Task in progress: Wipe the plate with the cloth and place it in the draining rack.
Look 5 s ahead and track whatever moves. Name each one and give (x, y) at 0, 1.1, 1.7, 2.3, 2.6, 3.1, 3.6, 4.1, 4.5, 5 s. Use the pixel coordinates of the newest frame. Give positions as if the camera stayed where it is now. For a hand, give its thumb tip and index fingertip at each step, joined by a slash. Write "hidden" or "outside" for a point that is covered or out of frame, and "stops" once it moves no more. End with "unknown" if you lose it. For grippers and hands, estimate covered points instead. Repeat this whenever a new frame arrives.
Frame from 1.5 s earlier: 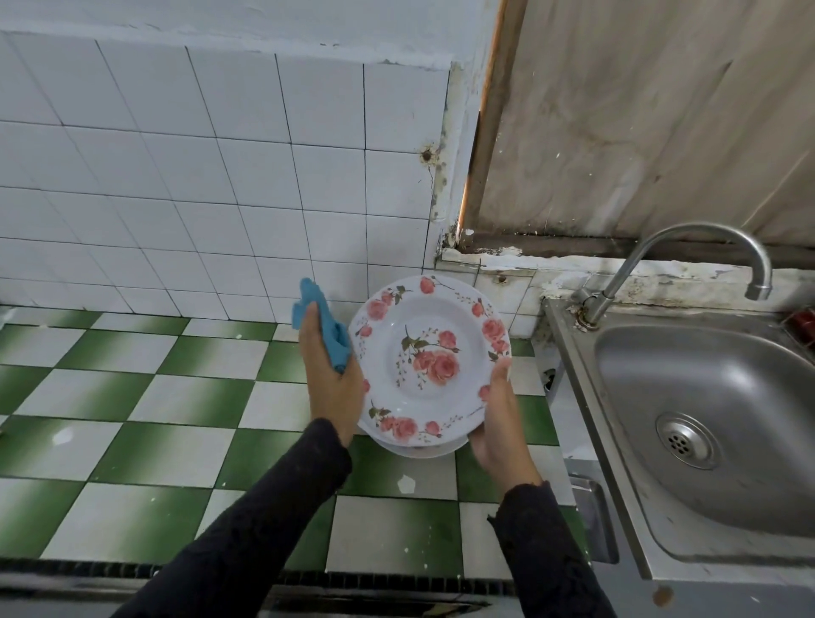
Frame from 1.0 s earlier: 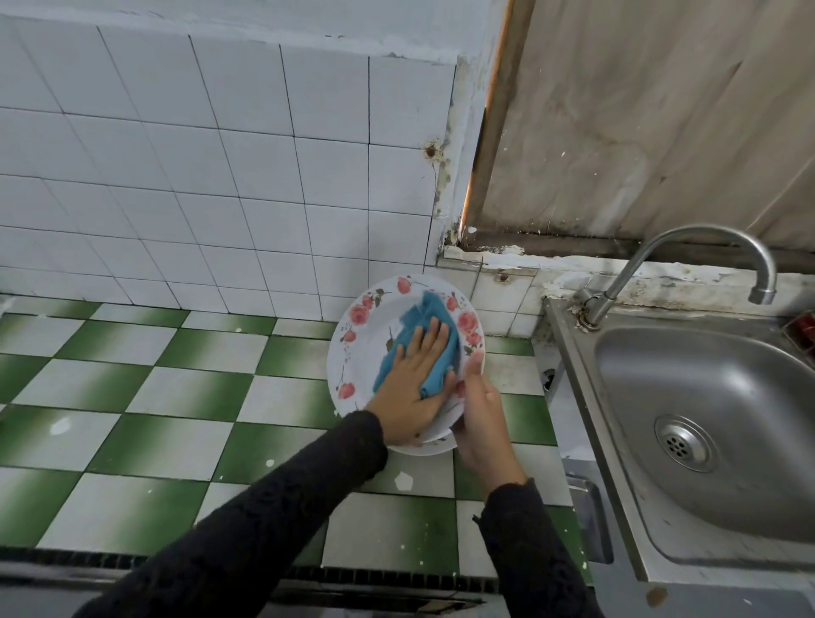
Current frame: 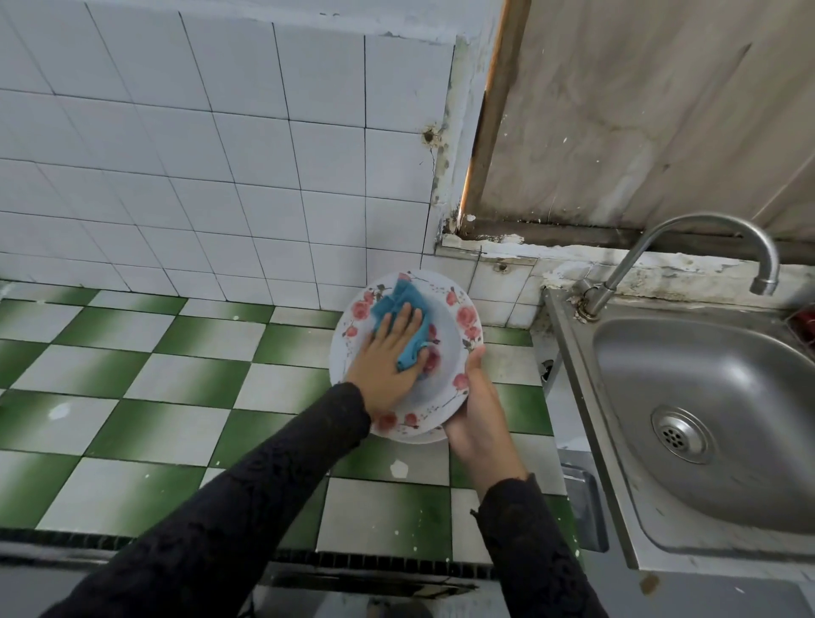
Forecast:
blue cloth: (404, 319) (413, 391) (586, 362) outside outside outside outside outside outside outside
deep rose-patterned plate: (407, 353) (458, 363) (631, 391) outside outside outside outside outside outside outside
left hand: (426, 348)/(416, 305) (421, 358)/(433, 367) (607, 347)/(622, 366) outside outside outside outside outside outside outside
right hand: (474, 344)/(439, 339) (485, 372)/(483, 344) (771, 433)/(753, 382) outside outside outside outside outside outside outside

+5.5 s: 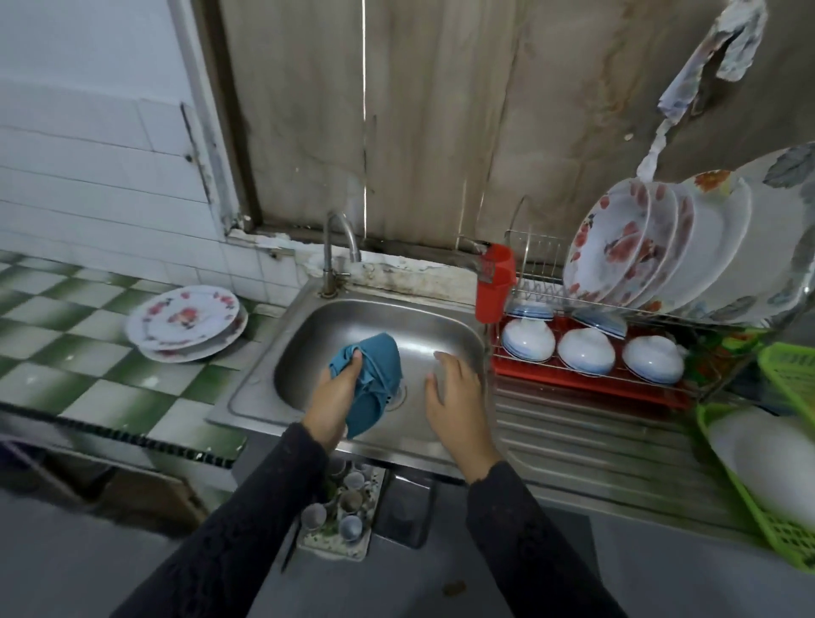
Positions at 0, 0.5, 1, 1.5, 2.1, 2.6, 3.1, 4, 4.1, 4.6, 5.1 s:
blue cloth: (371, 377) (128, 388) (51, 355) (77, 318) (77, 289) (79, 288) (80, 286) (150, 261) (151, 251) (148, 237) (140, 229)
flat rose-patterned plate: (183, 316) (183, 316) (183, 316) (183, 316) (193, 324) (199, 321) (184, 305) (180, 282) (172, 276) (164, 266) (162, 255)
left hand: (361, 351)/(369, 353) (119, 360)/(136, 361) (47, 338)/(62, 341) (75, 306)/(85, 309) (79, 283)/(90, 284) (81, 281)/(93, 282) (79, 279)/(96, 283) (148, 261)/(173, 253) (158, 258)/(165, 237) (149, 245)/(165, 229) (138, 239)/(155, 221)
right hand: (430, 374)/(434, 355) (214, 382)/(224, 371) (152, 354)/(164, 354) (186, 329)/(192, 337) (187, 332)/(195, 330) (203, 307)/(213, 311) (188, 270)/(181, 280) (177, 248)/(179, 256) (180, 245)/(166, 245) (160, 223)/(164, 234) (148, 211)/(159, 227)

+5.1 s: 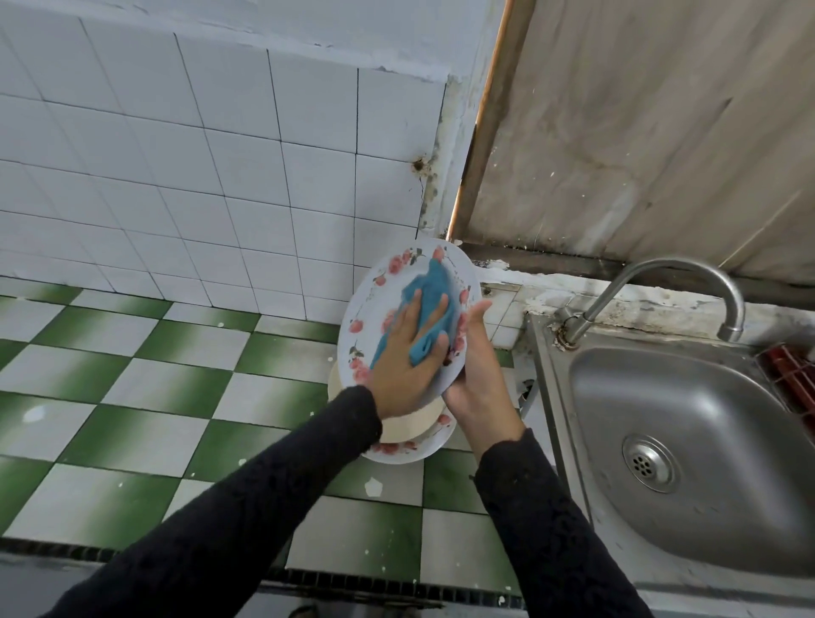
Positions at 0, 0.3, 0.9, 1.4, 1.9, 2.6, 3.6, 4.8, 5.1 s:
blue cloth: (429, 310) (386, 332) (420, 321) (406, 297) (371, 275) (368, 279) (346, 314) (389, 278) (387, 274)
flat rose-patterned plate: (407, 326) (413, 331) (384, 335) (348, 325) (316, 339) (304, 336) (407, 311) (381, 329) (374, 332)
left hand: (446, 333)/(439, 290) (414, 352)/(401, 314) (441, 335)/(439, 298) (430, 325)/(431, 281) (391, 307)/(394, 262) (381, 310)/(392, 269) (371, 314)/(368, 296) (410, 301)/(393, 264) (402, 292)/(392, 253)
right hand: (475, 292)/(431, 296) (483, 294)/(438, 294) (455, 312)/(420, 301) (462, 308)/(415, 294) (443, 324)/(397, 315) (439, 329)/(392, 312) (494, 311)/(474, 310) (438, 303)/(406, 303) (434, 298)/(403, 301)

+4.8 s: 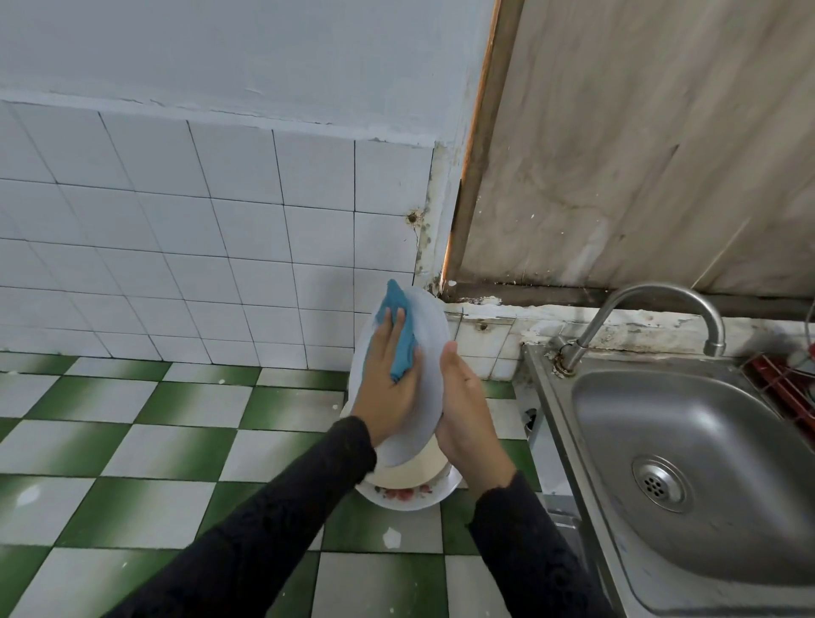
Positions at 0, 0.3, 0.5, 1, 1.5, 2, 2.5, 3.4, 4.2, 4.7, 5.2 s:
blue cloth: (397, 325) (396, 321) (413, 322) (357, 361) (413, 381) (326, 362) (271, 366) (403, 408) (413, 372) (358, 388) (336, 411)
flat rose-patterned plate: (402, 376) (397, 380) (401, 376) (419, 367) (397, 369) (371, 378) (373, 390) (411, 388) (392, 389) (388, 406) (386, 399)
left hand: (421, 345)/(399, 310) (412, 337)/(397, 300) (420, 346)/(417, 306) (367, 354)/(374, 346) (430, 429)/(436, 370) (351, 370)/(341, 341) (282, 360)/(290, 362) (435, 434)/(420, 388) (441, 398)/(435, 356) (387, 418)/(375, 374) (348, 412)/(358, 416)
right hand: (446, 345)/(416, 347) (442, 340)/(413, 345) (449, 337)/(420, 340) (477, 332)/(449, 330) (463, 341)/(424, 350) (422, 362)/(458, 369) (450, 387)/(424, 378) (471, 364)/(437, 361) (458, 361)/(424, 359) (422, 391)/(412, 382) (413, 395)/(409, 378)

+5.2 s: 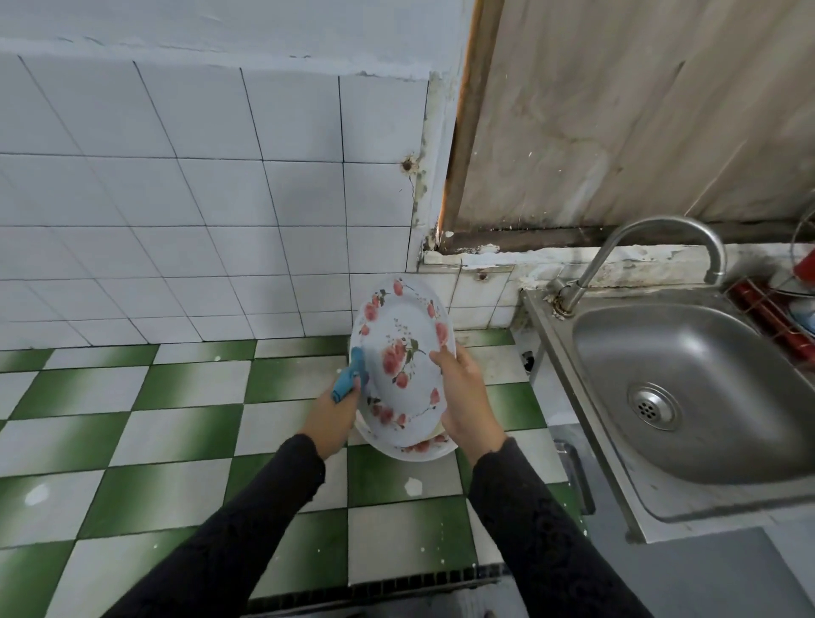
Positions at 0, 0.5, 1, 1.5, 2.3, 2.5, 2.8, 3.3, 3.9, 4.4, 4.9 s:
blue cloth: (350, 376) (404, 349) (669, 322) outside outside outside outside outside outside outside (575, 473)
flat rose-patterned plate: (401, 359) (475, 338) (791, 306) outside outside outside outside outside outside outside hidden
left hand: (363, 376)/(372, 379) (419, 332)/(427, 348) (694, 306)/(708, 315) outside outside outside outside outside outside outside (574, 471)/(574, 454)
right hand: (429, 353)/(422, 336) (518, 333)/(502, 303) outside outside outside outside outside outside outside outside (633, 424)/(608, 402)

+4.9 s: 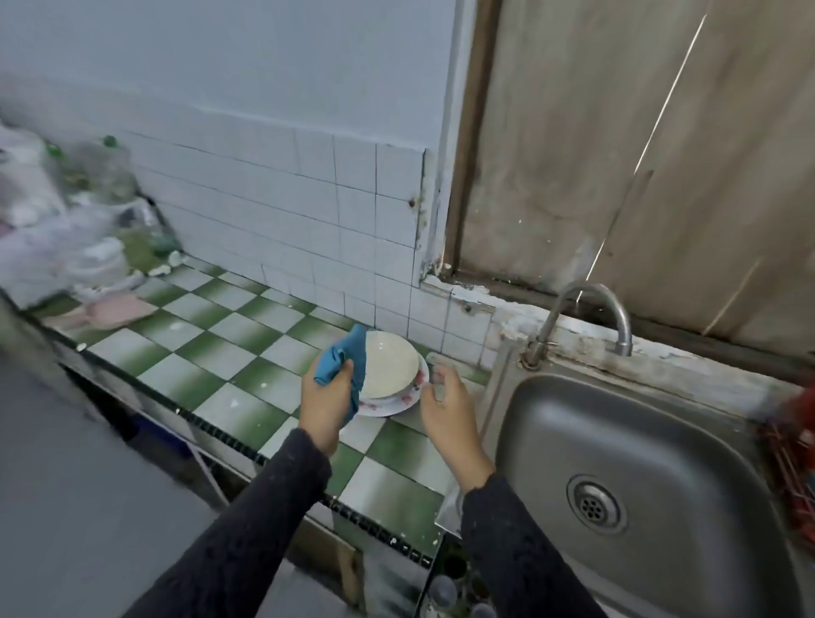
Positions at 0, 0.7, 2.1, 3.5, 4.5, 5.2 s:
blue cloth: (345, 363) (316, 343) (288, 326) (364, 324) (357, 321) (360, 298)
plain cream plate: (383, 363) (375, 366) (381, 379) (400, 323) (367, 321) (346, 322)
left hand: (347, 363)/(349, 350) (316, 347)/(318, 345) (290, 328)/(295, 321) (367, 340)/(377, 320) (358, 341)/(370, 315) (364, 317)/(373, 292)
right hand: (427, 383)/(428, 369) (383, 378)/(384, 387) (386, 362)/(399, 370) (418, 308)/(412, 314) (378, 293)/(389, 311) (378, 296)/(371, 298)

